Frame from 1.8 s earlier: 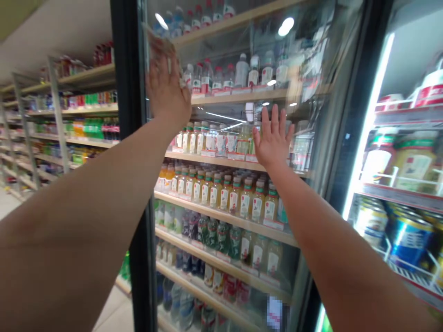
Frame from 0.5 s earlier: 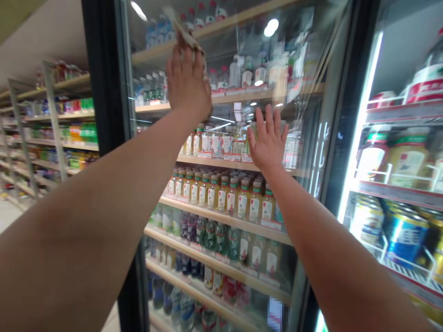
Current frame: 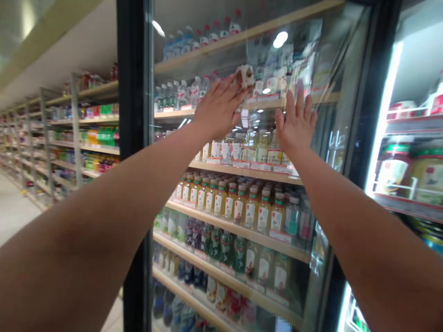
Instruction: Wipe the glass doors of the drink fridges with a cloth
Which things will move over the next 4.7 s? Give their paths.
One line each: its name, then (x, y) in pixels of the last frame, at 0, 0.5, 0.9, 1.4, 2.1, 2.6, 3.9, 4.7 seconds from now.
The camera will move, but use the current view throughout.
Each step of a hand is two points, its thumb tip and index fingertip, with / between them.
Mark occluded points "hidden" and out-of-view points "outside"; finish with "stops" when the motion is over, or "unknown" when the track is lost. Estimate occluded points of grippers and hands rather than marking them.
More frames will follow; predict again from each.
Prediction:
stained white cloth: (242, 79) (258, 84) (274, 90) (265, 81) (256, 82) (257, 94) (207, 79) (182, 69)
left hand: (235, 109)/(247, 82) (252, 107)/(269, 84) (262, 130)/(267, 105) (260, 109)/(262, 82) (242, 113)/(257, 88) (239, 125)/(257, 101) (215, 116)/(221, 91) (200, 105)/(197, 80)
right hand: (279, 110)/(289, 92) (279, 112)/(288, 93) (278, 113)/(290, 92) (280, 113)/(291, 90) (279, 114)/(290, 92) (278, 115)/(288, 94) (288, 125)/(288, 104) (284, 128)/(286, 106)

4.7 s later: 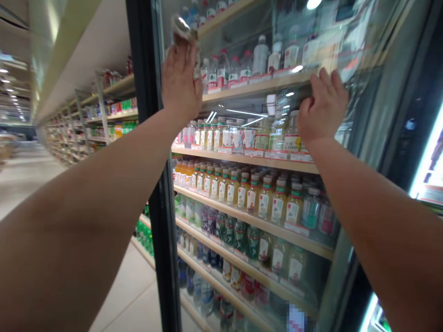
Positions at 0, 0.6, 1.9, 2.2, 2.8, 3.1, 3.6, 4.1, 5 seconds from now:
stained white cloth: (185, 40) (219, 69) (244, 72) (248, 79) (260, 86) (255, 86) (261, 63) (314, 29) (270, 68)
left hand: (208, 84)/(202, 54) (226, 103)/(227, 74) (252, 96)/(253, 72) (205, 54)/(224, 34) (216, 96)/(210, 53) (213, 95)/(210, 53) (210, 96)/(207, 47) (201, 79)/(213, 34) (215, 99)/(207, 18)
right hand: (307, 105)/(310, 77) (306, 104)/(309, 76) (282, 101)/(286, 68) (240, 116)/(239, 90) (258, 116)/(240, 91) (226, 123)/(231, 92) (244, 88)/(236, 65) (298, 44)/(294, 39) (265, 95)/(261, 68)

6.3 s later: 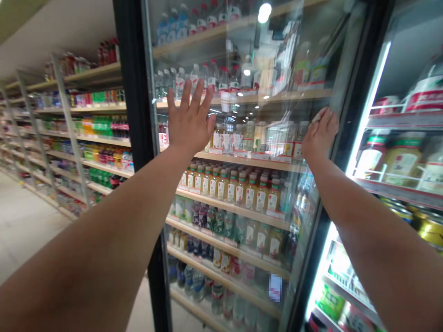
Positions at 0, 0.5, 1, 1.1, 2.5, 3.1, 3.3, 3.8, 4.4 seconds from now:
stained white cloth: (319, 118) (335, 111) (315, 102) (303, 105) (231, 102) (225, 100) (230, 108) (253, 101) (268, 114)
left hand: (219, 125)/(217, 87) (216, 116)/(217, 89) (221, 116)/(212, 91) (219, 116)/(212, 91) (209, 112)/(193, 81) (201, 112)/(186, 88) (201, 112)/(187, 88) (197, 115)/(186, 91) (197, 118)/(185, 92)
right hand: (317, 123)/(328, 109) (325, 109)/(320, 97) (308, 110)/(318, 96) (297, 111)/(305, 94) (219, 114)/(213, 91) (214, 118)/(205, 97) (214, 123)/(207, 103) (235, 118)/(234, 95) (254, 128)/(252, 105)

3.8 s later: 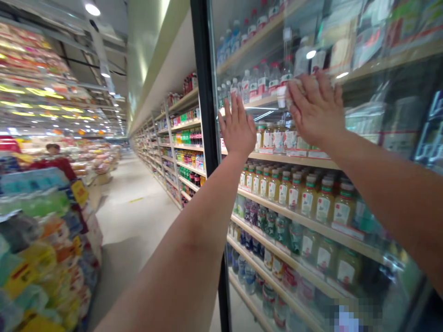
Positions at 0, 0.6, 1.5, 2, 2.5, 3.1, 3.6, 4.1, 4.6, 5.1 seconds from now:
stained white cloth: (311, 89) (333, 99) (401, 94) (430, 115) outside (330, 134) (303, 120) (272, 156) (259, 126) (267, 116)
left hand: (249, 116)/(239, 96) (249, 119)/(239, 98) (258, 114)/(241, 90) (258, 111)/(242, 90) (255, 114)/(241, 90) (254, 113)/(242, 92) (250, 115)/(238, 95) (244, 169)/(237, 151) stops
right hand: (287, 112)/(286, 88) (312, 120)/(309, 94) (388, 110)/(410, 78) (415, 125)/outside (442, 112)/outside (323, 142)/(321, 116) (288, 139)/(280, 119) (266, 162)/(256, 146) (248, 142)/(239, 127) (255, 132)/(246, 113)

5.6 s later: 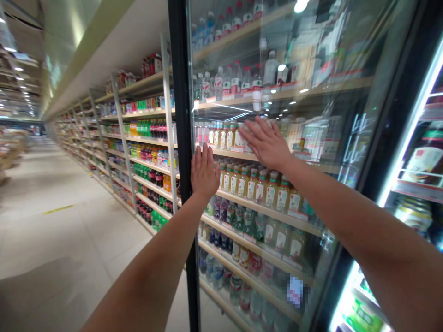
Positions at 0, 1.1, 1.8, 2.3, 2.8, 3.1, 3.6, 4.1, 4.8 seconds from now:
stained white cloth: (260, 132) (317, 138) (364, 145) (326, 140) (285, 134) (269, 121) (256, 128) (258, 119) (291, 129)
left hand: (217, 166)/(210, 147) (234, 135)/(228, 109) stops
right hand: (252, 143)/(243, 127) (307, 150)/(310, 131) (348, 155)/(370, 138) unknown

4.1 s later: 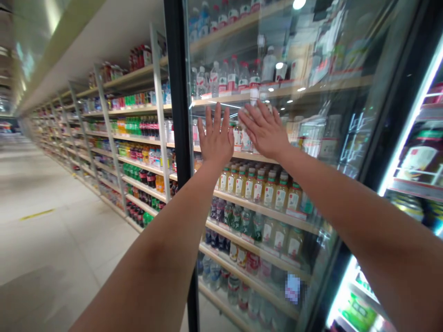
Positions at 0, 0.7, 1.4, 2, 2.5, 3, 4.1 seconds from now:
stained white cloth: (260, 118) (294, 129) (337, 144) (332, 130) (285, 147) (256, 141) (242, 150)
left hand: (230, 132)/(227, 109) (233, 133)/(228, 107) (233, 131)/(227, 109) (230, 132)/(228, 108) (231, 132)/(229, 108) (230, 132)/(228, 110) (236, 142)/(236, 137)
right hand: (250, 130)/(242, 113) (281, 141)/(278, 123) (330, 154)/(337, 134) (319, 145)/(328, 127) (274, 151)/(270, 133) (245, 153)/(235, 137) (280, 124)/(285, 102)

